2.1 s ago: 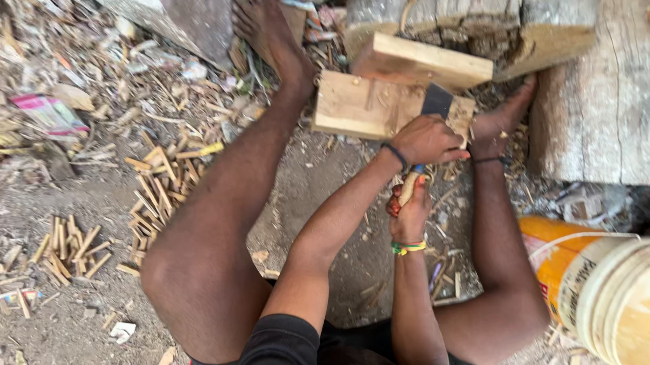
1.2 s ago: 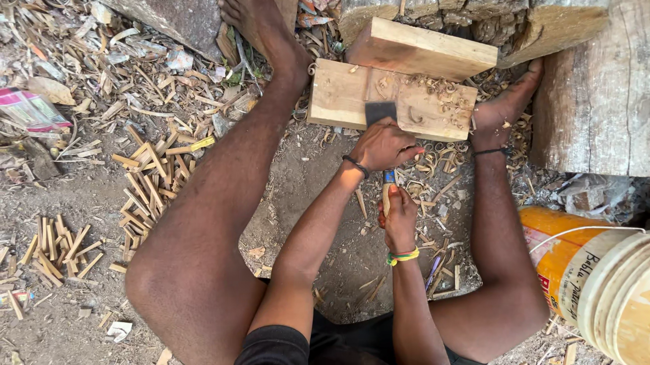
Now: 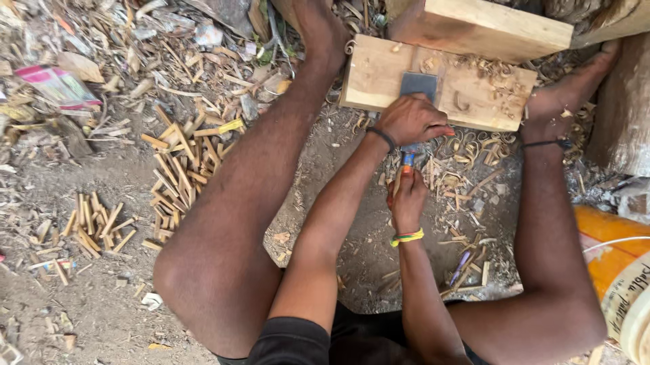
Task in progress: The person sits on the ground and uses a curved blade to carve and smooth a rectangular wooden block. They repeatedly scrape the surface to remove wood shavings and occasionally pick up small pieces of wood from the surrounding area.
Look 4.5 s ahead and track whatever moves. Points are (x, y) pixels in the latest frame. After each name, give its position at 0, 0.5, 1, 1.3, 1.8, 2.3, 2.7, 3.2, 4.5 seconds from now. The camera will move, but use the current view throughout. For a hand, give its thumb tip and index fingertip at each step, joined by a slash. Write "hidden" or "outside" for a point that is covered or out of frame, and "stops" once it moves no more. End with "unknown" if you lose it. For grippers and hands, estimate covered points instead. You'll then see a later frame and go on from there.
wide-bladed chisel with wooden handle: (411, 137) (411, 133) (429, 126) (483, 166) (470, 164) (434, 160) (411, 155) (410, 152) (401, 123)
small thin wooden stick: (414, 60) (414, 60) (414, 60) (414, 60) (413, 74) (411, 68) (411, 68) (411, 68) hidden
left hand: (451, 137)/(435, 129) (451, 121)/(443, 117) (448, 126)/(439, 117) (397, 95)/(394, 61) (399, 102)/(403, 80) (433, 117)/(431, 84) (461, 153)/(448, 143) (455, 141)/(431, 138) (454, 114)/(433, 112)
right hand: (408, 171)/(398, 177) (408, 160)/(398, 170) (429, 155)/(411, 164) (469, 188)/(456, 190) (459, 190)/(446, 193) (433, 186)/(420, 188) (415, 179)/(402, 186) (413, 179)/(402, 185) (402, 144)/(389, 149)

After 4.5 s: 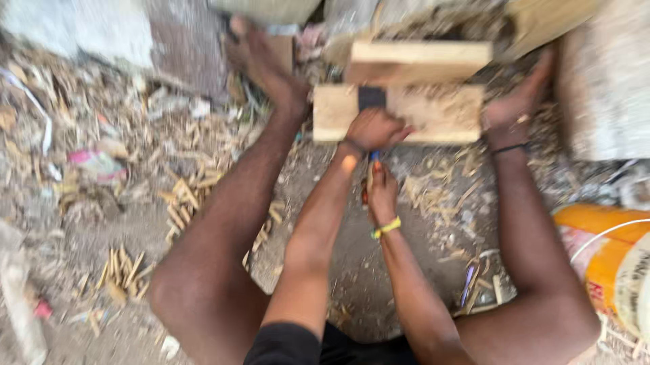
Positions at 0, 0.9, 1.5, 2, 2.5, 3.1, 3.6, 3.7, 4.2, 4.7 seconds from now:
wide-bladed chisel with wooden handle: (374, 145) (418, 165) (386, 163) (377, 162) (380, 137) (474, 165) (448, 165) (445, 170) (488, 219) (501, 348)
small thin wooden stick: hidden (365, 95) (365, 92) (365, 92) (356, 95) (346, 100) (377, 92) (384, 94) (391, 257) outside
left hand: (417, 128)/(400, 130) (362, 116)/(358, 103) (417, 148)/(416, 125) (416, 156)/(392, 151) (419, 126)/(398, 123) (378, 123)/(357, 101) (372, 109)/(367, 101) (378, 114)/(373, 104) (396, 287)/(397, 283) outside
right hand: (379, 164)/(370, 170) (419, 192)/(408, 198) (391, 189)/(383, 198) (382, 189)/(373, 197) (383, 161)/(376, 172) (464, 188)/(444, 190) (440, 192)/(428, 197) (440, 193)/(427, 197) (480, 242)/(460, 241) outside/(466, 360)

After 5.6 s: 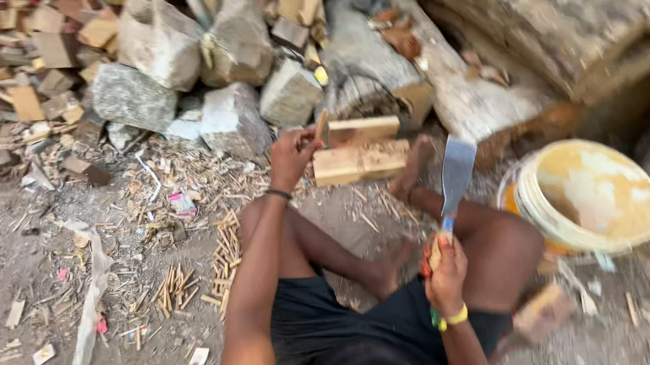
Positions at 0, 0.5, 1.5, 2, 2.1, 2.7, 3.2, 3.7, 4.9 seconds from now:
wide-bladed chisel with wooden handle: (450, 206) (399, 197) (365, 195) (361, 182) (357, 183) (342, 184) (342, 182) (342, 183) (355, 182)
small thin wooden stick: (321, 126) (300, 147) (330, 164) (330, 164) (330, 164) (330, 164) (330, 164) hidden (329, 160)
left hand: (321, 141)/(313, 133) (306, 157)/(298, 156) (337, 169)/(323, 168) (331, 192)/(325, 174) (333, 182)/(323, 163) (358, 170)/(354, 171) (355, 167)/(353, 170) (355, 163)/(353, 167) (337, 166)/(331, 161)
right hand: (444, 239)/(432, 240) (394, 220)/(389, 224) (364, 208)/(363, 214) (359, 194)/(358, 200) (357, 195)/(356, 200) (350, 195)/(347, 201) (347, 193)/(344, 200) (348, 193)/(343, 203) (360, 188)/(356, 198)

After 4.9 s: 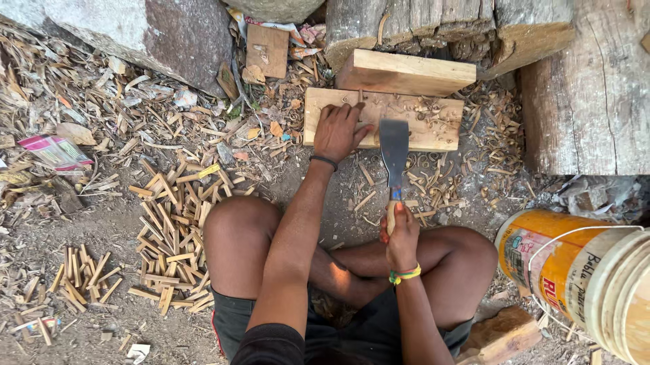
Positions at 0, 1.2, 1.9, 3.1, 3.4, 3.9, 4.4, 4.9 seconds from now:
wide-bladed chisel with wooden handle: (395, 180) (383, 175) (371, 171) (369, 146) (444, 169) (453, 182) (444, 242) (468, 245)
small thin wooden stick: (361, 102) (359, 104) (359, 104) (371, 110) (374, 111) (332, 224) (169, 306) (160, 290)
left hand: (371, 126)/(362, 104) (402, 150)/(395, 119) (406, 155)/(393, 153) (393, 121)/(390, 115) (386, 139)/(368, 118) (347, 223)/(337, 216) (165, 309)/(155, 313) (172, 295)/(152, 299)
right hand: (402, 204)/(388, 212) (385, 202)/(377, 211) (376, 195)/(371, 207) (379, 170)/(366, 178) (436, 195)/(418, 195) (449, 208)/(435, 205) (447, 249)/(432, 252) (476, 255)/(456, 256)

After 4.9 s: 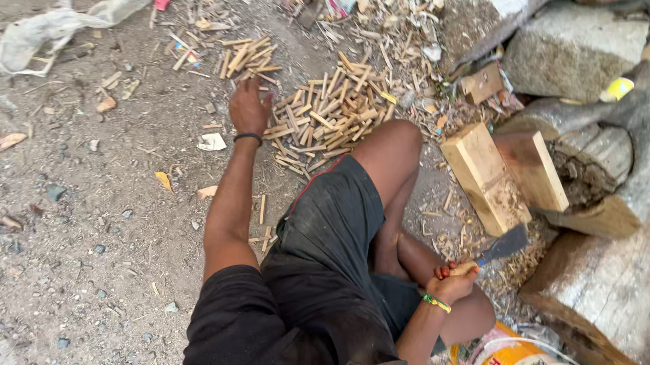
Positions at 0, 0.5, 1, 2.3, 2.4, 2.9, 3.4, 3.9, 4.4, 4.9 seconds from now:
wide-bladed chisel with wooden handle: (481, 260) (478, 267) (471, 279) (471, 249) (475, 253) (479, 224) (464, 206) (462, 204) (463, 201) (458, 196)
small pale wooden stick: hidden hidden (368, 87) (489, 147) (490, 151) (478, 156) stops
left hand: (272, 97)/(260, 83) (321, 117)/(323, 113) (373, 106)/(377, 102) (503, 150)/(491, 142) (491, 153)/(487, 147) (478, 164)/(476, 155) (488, 201)/(497, 183) (487, 222)/(485, 211) (489, 218)/(485, 207) (485, 208)/(490, 202)
right hand: (482, 270)/(464, 263) (475, 277)/(460, 270) (459, 288)/(447, 281) (459, 259)/(449, 255) (463, 262)/(452, 258) (464, 232)/(454, 234) (459, 221)/(445, 221) (455, 221)/(441, 223) (456, 219)/(442, 220) (446, 212)/(434, 213)

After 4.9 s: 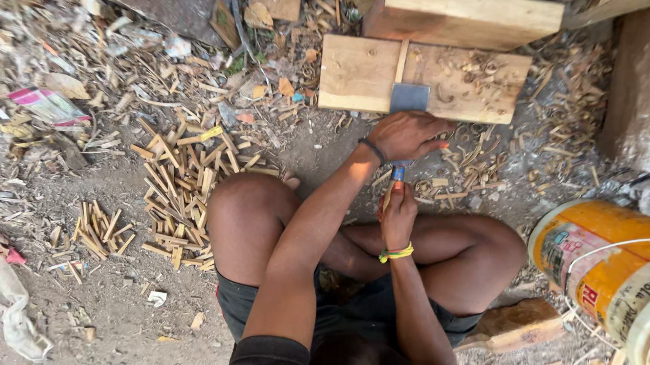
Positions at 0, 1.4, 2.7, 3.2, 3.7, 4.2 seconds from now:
wide-bladed chisel with wooden handle: (401, 155) (409, 134) (437, 172) (409, 167) (408, 166) (405, 156)
left hand: (444, 147)/(451, 127) (459, 134)/(456, 119) (400, 108)/(391, 63) (456, 176)/(440, 165) (451, 166)/(433, 159) (448, 149)/(455, 121)
right hand: (399, 185)/(388, 194) (421, 156)/(402, 162) (428, 198)/(421, 205) (418, 189)/(402, 197) (417, 189)/(401, 195) (405, 183)/(393, 194)

